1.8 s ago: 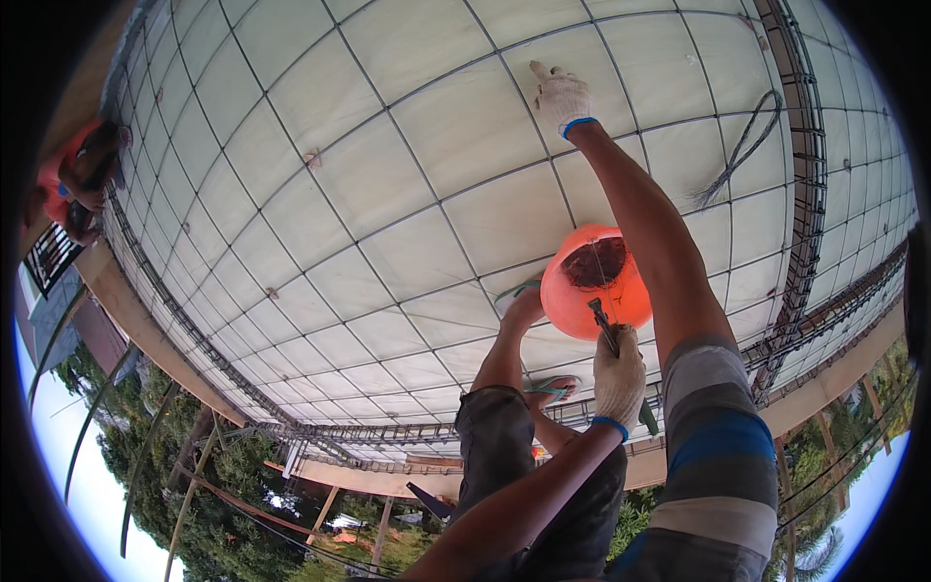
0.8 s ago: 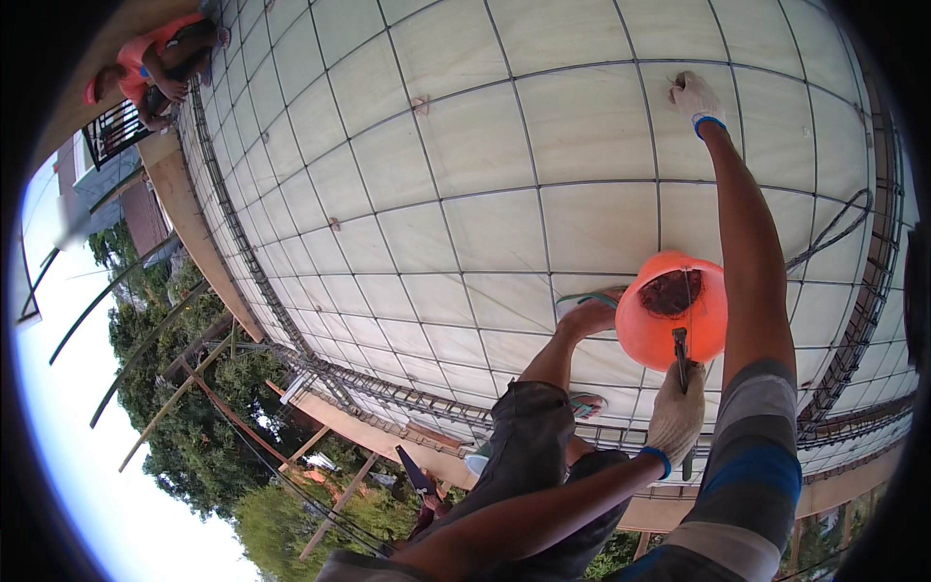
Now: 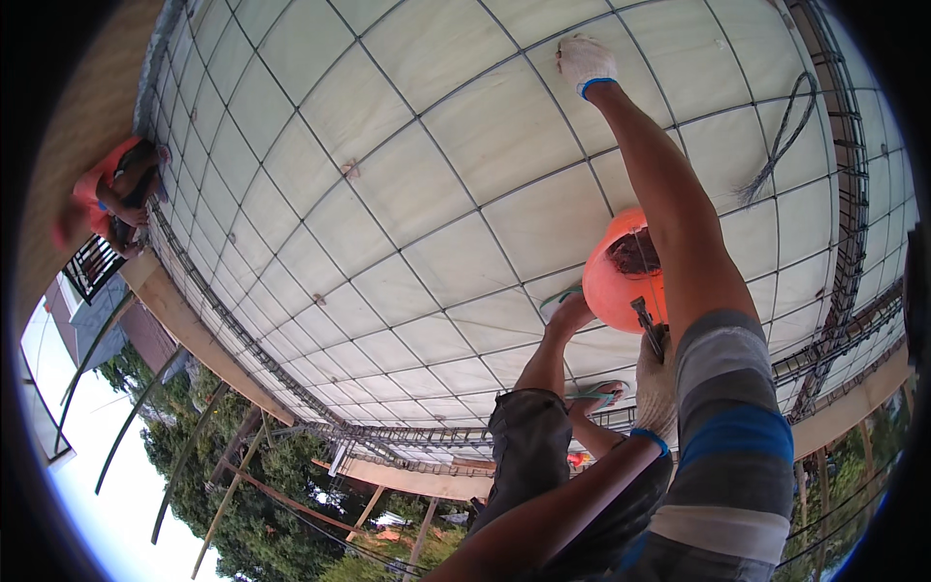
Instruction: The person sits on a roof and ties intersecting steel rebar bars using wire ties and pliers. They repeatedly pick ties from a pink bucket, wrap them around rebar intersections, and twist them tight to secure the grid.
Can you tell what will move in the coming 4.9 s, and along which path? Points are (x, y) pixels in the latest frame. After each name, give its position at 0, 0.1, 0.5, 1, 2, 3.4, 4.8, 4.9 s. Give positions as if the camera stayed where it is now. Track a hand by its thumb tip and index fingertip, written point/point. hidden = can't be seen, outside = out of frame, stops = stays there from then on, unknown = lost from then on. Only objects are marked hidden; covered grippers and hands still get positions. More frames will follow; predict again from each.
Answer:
pink plastic bucket: (628, 272) (626, 274) (636, 282) (651, 301) (651, 315) (356, 403) (368, 444) (389, 447)
green-handled pliers: (655, 338) (656, 339) (649, 353) (645, 370) (631, 377) (246, 399) (315, 451) (328, 454)
left hand: (671, 331)/(676, 328) (674, 330)/(676, 329) (668, 333)/(671, 342) (663, 349)/(670, 355) (651, 356)/(648, 365) (301, 411)/(287, 387) (364, 452)/(355, 441) (389, 458)/(378, 445)
right hand: (559, 56)/(565, 52) (561, 57)/(567, 56) (664, 227)/(651, 204) (646, 183)/(636, 148) (653, 209)/(647, 180) (639, 555)/(640, 536) (641, 551)/(644, 535) (648, 551)/(651, 535)

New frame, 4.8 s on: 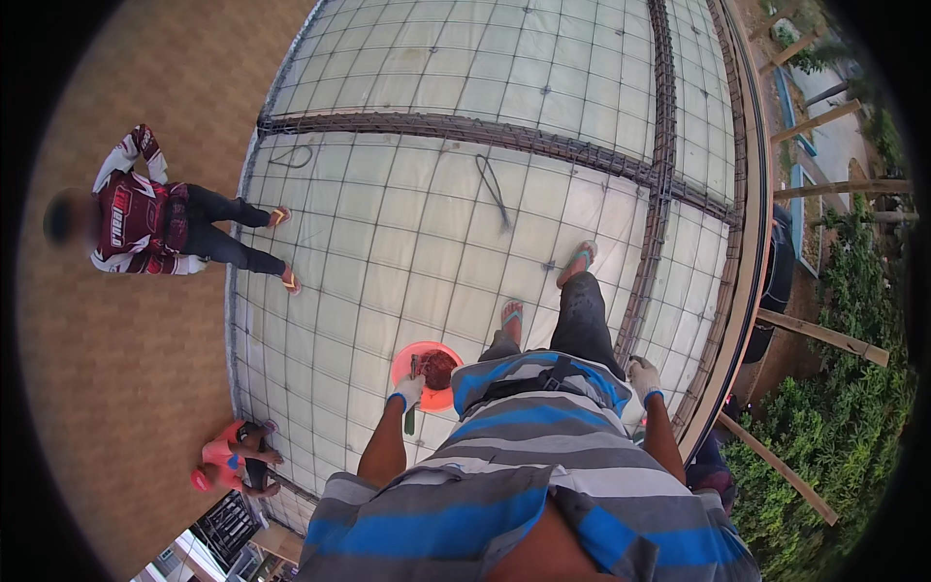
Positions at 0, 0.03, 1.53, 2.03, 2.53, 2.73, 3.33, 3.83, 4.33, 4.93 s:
pink plastic bucket: (426, 374) (431, 369) (457, 144) (466, 22) (492, 26) (523, 1) outside outside outside (621, 18)
green-handled pliers: (413, 390) (416, 385) (435, 132) (439, 40) (462, 4) outside outside outside outside outside
left hand: (425, 374)/(424, 381) (432, 370)/(431, 376) (451, 130)/(443, 135) (455, 41)/(448, 45) (472, 11)/(465, 11) outside outside outside outside (618, 7)/(613, 3)
right hand: (635, 361)/(632, 356) (642, 358)/(639, 353) (653, 238)/(645, 244) (636, 169)/(629, 175) (649, 93)/(645, 102) (658, 69)/(653, 76) (544, 54)/(540, 59) (528, 7)/(523, 15) (577, 18)/(572, 25) (612, 77)/(607, 82)

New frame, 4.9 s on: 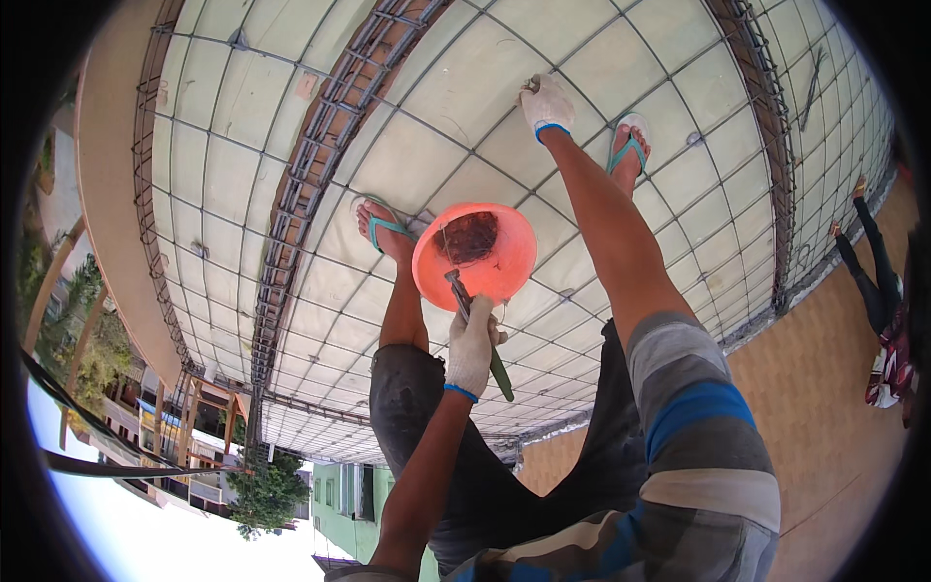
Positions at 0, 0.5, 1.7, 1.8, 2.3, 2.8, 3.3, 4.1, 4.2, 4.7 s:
pink plastic bucket: (474, 256) (455, 210) (459, 240) (464, 236) (470, 232) (473, 228) stops
green-handled pliers: (476, 329) (468, 316) (500, 299) (508, 283) (520, 252) (527, 239) (514, 283) (507, 293) stops
short wire scrap: hidden hidden hidden hidden hidden hidden (511, 55) (452, 80) (449, 82) (471, 86)
left hand: (484, 296)/(490, 310) (458, 280)/(464, 295) (485, 267)/(499, 275) (490, 254)/(508, 260) (495, 238)/(513, 238) (499, 222)/(521, 222) (497, 253)/(510, 263) (494, 261)/(505, 274) stops
right hand: (526, 91)/(537, 85) (502, 65)/(511, 55) (465, 142)/(467, 129) (467, 114)/(472, 96) (473, 88)/(477, 79) (503, 186)/(487, 173) (531, 84)/(529, 68) (461, 92)/(466, 87) (458, 94)/(463, 86) (476, 90)/(477, 84)

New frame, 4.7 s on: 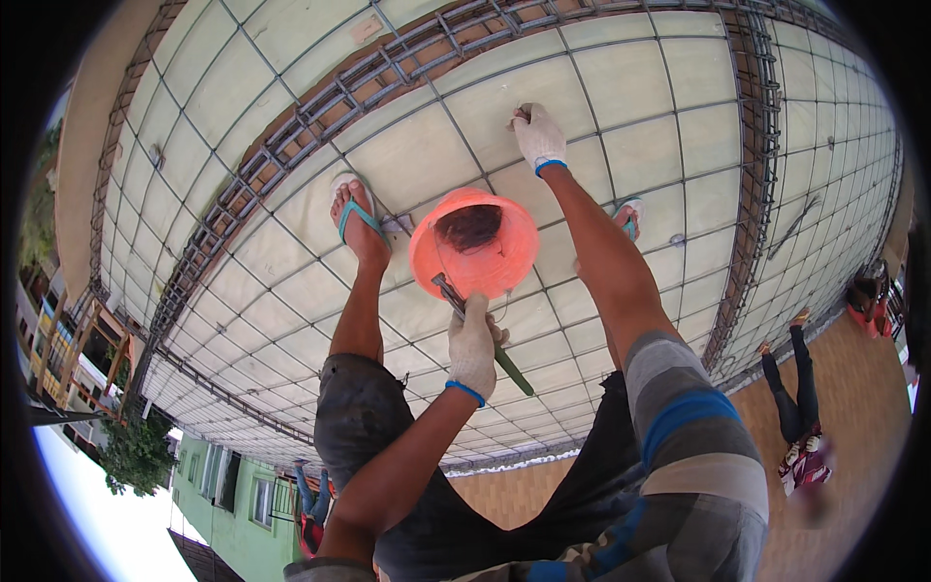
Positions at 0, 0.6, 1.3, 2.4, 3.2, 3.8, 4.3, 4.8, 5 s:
pink plastic bucket: (473, 244) (494, 295) (499, 221) (554, 284) (656, 299) (736, 289) (688, 285) (641, 276) (619, 297)
green-handled pliers: (479, 329) (456, 361) hidden (455, 278) hidden hidden hidden (423, 376) (389, 428)
left hand: (480, 292)/(483, 309) (462, 315)/(459, 326) (453, 213)/(450, 230) (604, 178)/(585, 206) (770, 237)/(765, 258) (775, 256)/(772, 280) (773, 216)/(773, 250) (679, 112)/(702, 287) (659, 115)/(675, 348)
right hand: (519, 117)/(520, 112) (585, 341)/(578, 321) (597, 448)/(594, 429) (606, 438)/(599, 423) (601, 463)/(595, 450) (533, 463)/(521, 453) (559, 466)/(550, 456) (579, 461)/(568, 452) (594, 462)/(585, 452)

